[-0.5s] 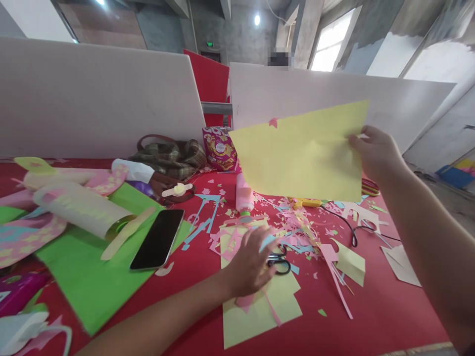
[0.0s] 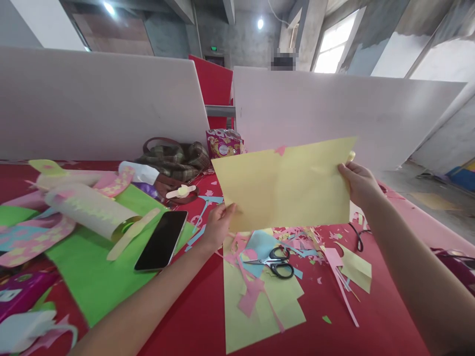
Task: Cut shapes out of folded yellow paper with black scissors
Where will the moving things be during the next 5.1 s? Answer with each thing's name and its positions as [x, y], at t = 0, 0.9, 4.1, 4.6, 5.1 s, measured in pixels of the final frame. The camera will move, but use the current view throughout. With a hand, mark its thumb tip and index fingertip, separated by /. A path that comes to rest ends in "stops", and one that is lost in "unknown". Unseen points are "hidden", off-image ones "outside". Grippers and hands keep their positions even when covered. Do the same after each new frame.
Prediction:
large yellow paper sheet: [286, 188] [291, 231] [271, 217] [273, 214] [267, 223]
left hand: [236, 205]/[237, 206] [244, 233]/[255, 219] [246, 223]/[248, 197] [250, 230]/[243, 194] [250, 216]/[250, 205]
right hand: [337, 167]/[334, 168] [313, 190]/[316, 181] [288, 210]/[276, 196] [285, 211]/[296, 179] unknown

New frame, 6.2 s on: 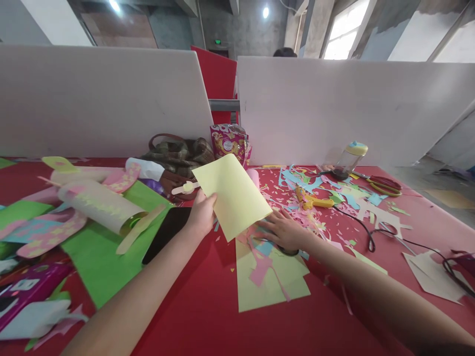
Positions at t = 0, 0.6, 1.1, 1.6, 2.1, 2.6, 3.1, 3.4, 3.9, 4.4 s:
large yellow paper sheet: [231, 195] [249, 214] [257, 228] [275, 251] [276, 261] [275, 259] [275, 259] [275, 259] [269, 259] [272, 262]
black scissors: [286, 248] [288, 240] [289, 234] hidden hidden hidden hidden hidden hidden hidden
notched yellow paper with scraps on it: [269, 272] [274, 271] [308, 269] stops
left hand: [222, 194]/[219, 181] [239, 208]/[241, 201] [245, 215]/[247, 202] [258, 233]/[258, 220] [257, 241]/[251, 225] [255, 242]/[253, 228] [255, 240]/[253, 227] [253, 240]/[250, 226] [245, 235]/[243, 227] [251, 237]/[252, 225]
right hand: [263, 237]/[254, 225] [262, 232]/[254, 224] [272, 204]/[261, 198] [284, 235]/[282, 224] [282, 241]/[283, 227] [284, 243]/[283, 229] [282, 242]/[283, 229] [284, 240]/[283, 231] [293, 227]/[293, 236] [296, 224]/[289, 233]

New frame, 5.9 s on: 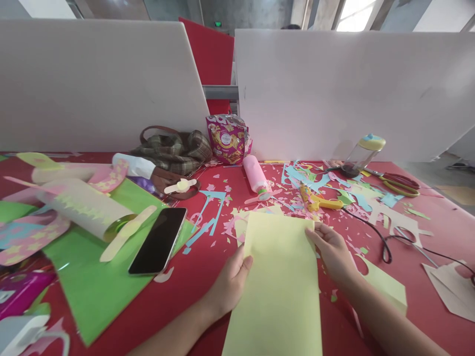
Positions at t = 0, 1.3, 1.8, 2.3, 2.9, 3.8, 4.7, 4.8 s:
large yellow paper sheet: [277, 284] [273, 289] [267, 260] [269, 223] [268, 223] [265, 228] [263, 241] [263, 242]
smartphone: [159, 240] [159, 240] [159, 240] [159, 240] [167, 230] [175, 226] [170, 238] [170, 238]
left hand: [257, 254]/[260, 235] [252, 248]/[262, 242] [242, 243]/[243, 237] [228, 231]/[230, 218] [183, 226]/[159, 202] [195, 222]/[177, 204] [239, 239]/[244, 223] [241, 241]/[245, 224]
right hand: [307, 229]/[306, 234] [309, 241]/[296, 237] [300, 237]/[292, 233] [295, 244]/[287, 237] [293, 242]/[285, 237] [292, 244]/[283, 241] [289, 250]/[279, 243] [289, 250]/[279, 243]

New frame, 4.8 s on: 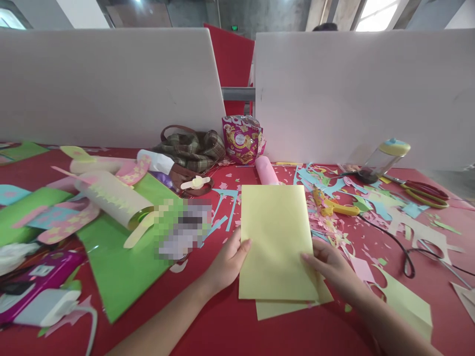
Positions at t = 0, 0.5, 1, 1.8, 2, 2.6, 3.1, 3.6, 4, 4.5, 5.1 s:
large yellow paper sheet: [276, 242] [276, 246] [280, 255] [285, 264] [281, 277] [280, 277] [280, 279] [280, 285] [283, 285] [284, 288] [295, 294]
left hand: [254, 239]/[258, 224] [252, 239]/[257, 224] [256, 242]/[262, 228] [258, 242]/[268, 236] [252, 237]/[260, 228] [254, 240]/[261, 240] [256, 243]/[264, 246] [262, 250]/[268, 259] [265, 251]/[270, 261] [265, 252]/[273, 265] [260, 243]/[259, 218]
right hand: [303, 253]/[291, 245] [303, 249]/[298, 263] [304, 246]/[302, 259] [308, 243]/[302, 251] [305, 248]/[296, 257] [304, 248]/[297, 256] [303, 249]/[295, 254] [303, 248]/[298, 250] [306, 245]/[307, 254] [313, 237]/[320, 254] [306, 242]/[312, 255]

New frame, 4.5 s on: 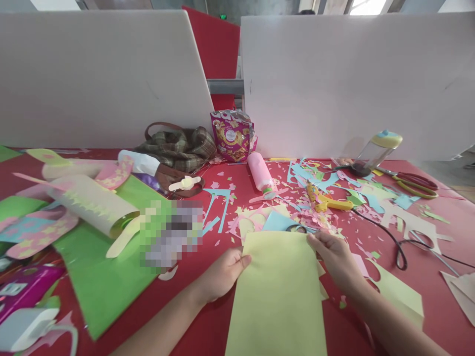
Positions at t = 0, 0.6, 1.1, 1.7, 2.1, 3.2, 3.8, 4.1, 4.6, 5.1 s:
large yellow paper sheet: [277, 294] [287, 309] outside [264, 331] [266, 333] outside stops
smartphone: [174, 235] [174, 235] [174, 235] [174, 235] [174, 235] [211, 230] [246, 251] [251, 263] [245, 260] [218, 195]
left hand: [257, 255]/[267, 268] [252, 246]/[250, 220] [287, 251]/[280, 264] [242, 226]/[245, 235] [236, 242]/[243, 249] [227, 223]/[194, 190] [229, 223]/[226, 214] [232, 230]/[236, 223] [263, 254]/[230, 209] [233, 194]/[212, 167]
right hand: [308, 236]/[315, 253] [300, 241]/[306, 254] [291, 254]/[299, 257] [315, 277]/[320, 276] [325, 279]/[324, 290] [231, 308]/[234, 257] [243, 286]/[250, 252] [251, 308]/[254, 260] [247, 339]/[247, 250] [251, 325]/[243, 266]

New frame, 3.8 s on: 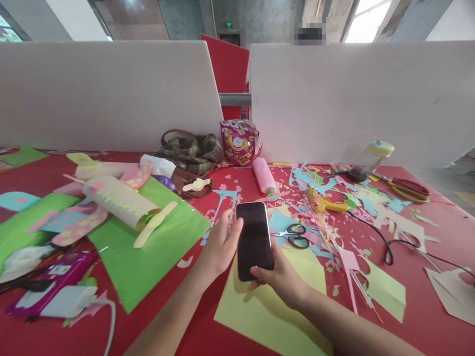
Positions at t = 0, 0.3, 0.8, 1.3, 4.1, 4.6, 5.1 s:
smartphone: [254, 240] [258, 249] [255, 245] [230, 196] stops
green plastic pack of colored paper: [145, 249] [145, 249] [145, 249] [145, 249] hidden [267, 269] [228, 295]
left hand: [239, 219]/[236, 211] [242, 225]/[244, 220] [267, 245]/[239, 207] [240, 196]/[222, 171] unknown
right hand: [251, 269]/[256, 244] [257, 286]/[259, 250] [256, 304]/[254, 242] [258, 296]/[250, 255] [301, 188]/[275, 171] unknown

